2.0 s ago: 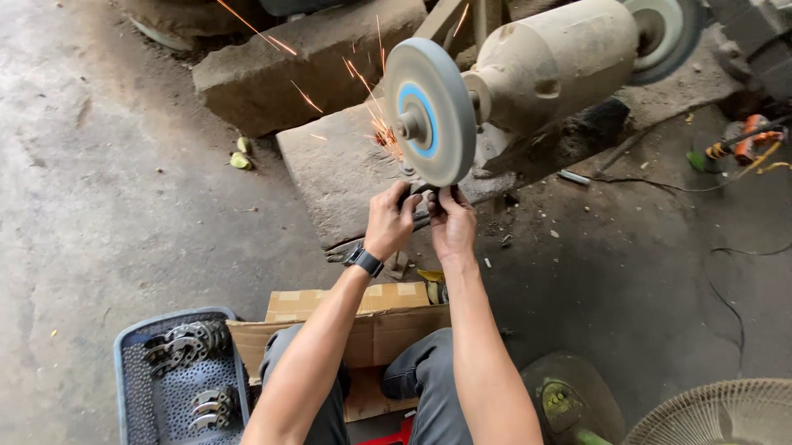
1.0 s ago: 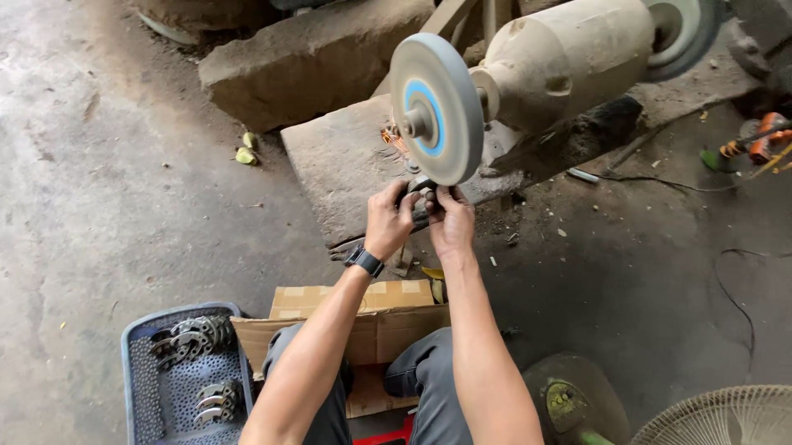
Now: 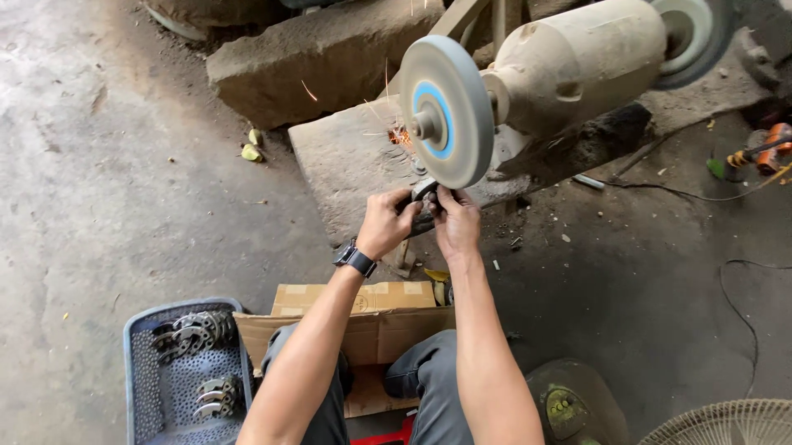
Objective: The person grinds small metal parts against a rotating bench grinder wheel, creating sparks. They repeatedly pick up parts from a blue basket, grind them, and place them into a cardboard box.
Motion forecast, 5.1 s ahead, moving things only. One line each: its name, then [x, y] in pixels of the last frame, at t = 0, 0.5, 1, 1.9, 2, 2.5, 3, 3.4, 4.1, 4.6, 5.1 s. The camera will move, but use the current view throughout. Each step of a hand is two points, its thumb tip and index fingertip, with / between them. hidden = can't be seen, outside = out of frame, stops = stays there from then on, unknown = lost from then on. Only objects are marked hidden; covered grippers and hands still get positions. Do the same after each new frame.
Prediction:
left hand: [418, 204]/[416, 199] [409, 202]/[407, 193] [423, 199]/[420, 190] [405, 204]/[403, 193] [416, 203]/[413, 196] [412, 199]/[412, 194] [413, 195]/[411, 189] [399, 200]/[395, 192] [407, 200]/[403, 194] [413, 200]/[411, 190] [401, 193]/[399, 182]
right hand: [442, 186]/[441, 179] [434, 186]/[431, 178] [451, 187]/[450, 179] [434, 188]/[429, 181] [444, 185]/[440, 178] [436, 181]/[433, 175] [440, 182]/[438, 174] [428, 188]/[424, 180] [432, 187]/[431, 182] [441, 187]/[436, 182] [431, 182]/[427, 178]

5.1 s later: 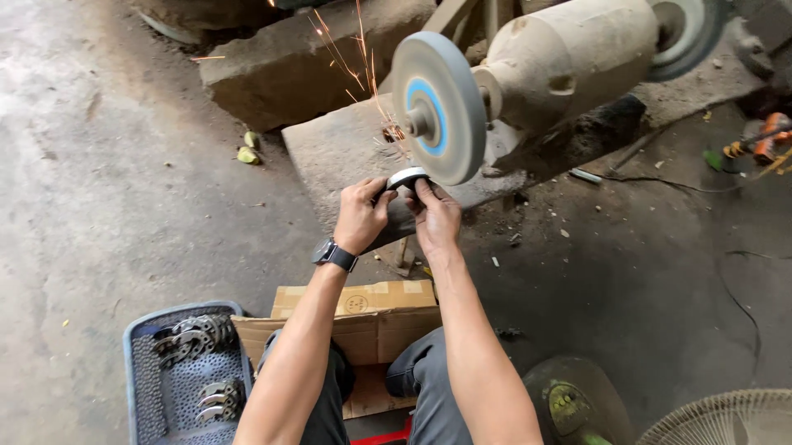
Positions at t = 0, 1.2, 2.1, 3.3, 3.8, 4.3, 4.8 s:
curved metal part: [406, 178] [407, 179] [409, 182] [403, 182] [403, 178] [403, 184] [426, 194]
left hand: [391, 193]/[389, 182] [395, 195]/[395, 183] [402, 199]/[399, 194] [390, 199]/[389, 188] [389, 197]/[388, 187] [386, 199]/[385, 187] [419, 200]/[412, 197]
right hand: [423, 182]/[418, 178] [424, 183]/[421, 179] [430, 184]/[426, 178] [422, 185]/[418, 180] [419, 183]/[415, 179] [420, 188]/[415, 182] [450, 189]/[443, 184]

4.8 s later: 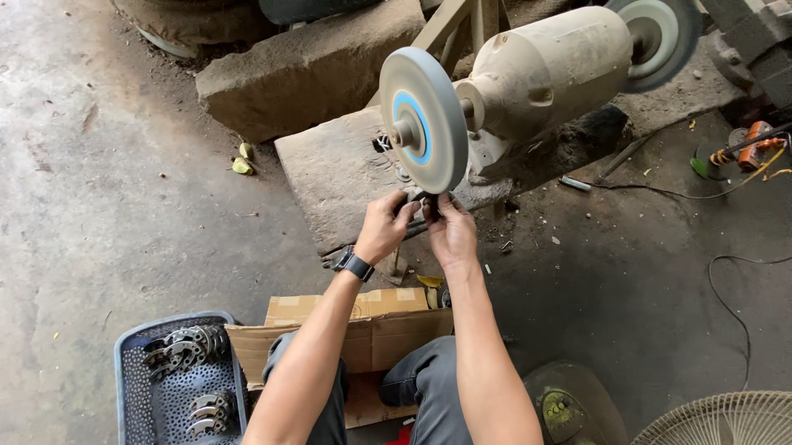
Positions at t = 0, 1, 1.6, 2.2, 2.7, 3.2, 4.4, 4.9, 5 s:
curved metal part: [422, 199] [428, 195] [410, 192] [412, 190] [412, 189] [411, 197] [410, 192] [402, 186] [395, 187]
left hand: [415, 205]/[409, 202] [425, 198]/[418, 193] [395, 204]/[390, 195] [404, 199]/[400, 194] [402, 198]/[398, 193] [405, 206]/[399, 203] [403, 207]/[402, 205] [389, 202]/[384, 205] [377, 202]/[375, 197]
right hand: [446, 195]/[439, 189] [454, 189]/[449, 182] [426, 195]/[421, 188] [432, 192]/[426, 186] [433, 191]/[429, 184] [433, 191]/[428, 185] [428, 191]/[425, 183] [418, 189]/[415, 185] [408, 192]/[403, 185]

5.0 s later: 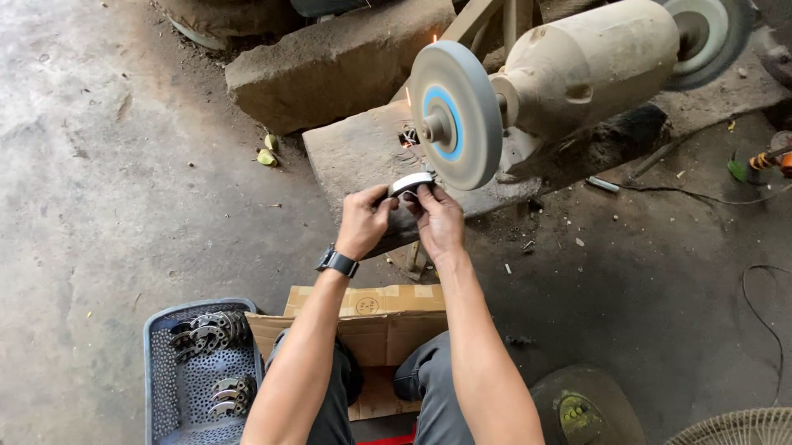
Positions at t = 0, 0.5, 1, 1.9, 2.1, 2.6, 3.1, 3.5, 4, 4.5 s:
curved metal part: [411, 183] [421, 182] [417, 182] [447, 192] [454, 195] [434, 192] [427, 190] [447, 188] [437, 187] [380, 203]
left hand: [393, 198]/[391, 193] [407, 200]/[406, 200] [403, 197]/[397, 197] [430, 195]/[427, 198] [436, 194]/[438, 199] [426, 204]/[427, 209] [411, 206]/[409, 196] [426, 195]/[427, 181] [416, 197]/[420, 182] [366, 239]/[364, 215]
right hand: [424, 188]/[419, 181] [437, 187]/[433, 182] [432, 185]/[428, 181] [460, 201]/[453, 196] [465, 202]/[459, 199] [453, 194]/[448, 190] [442, 194]/[439, 185] [459, 196]/[457, 187] [454, 190]/[452, 183] [394, 191]/[387, 190]

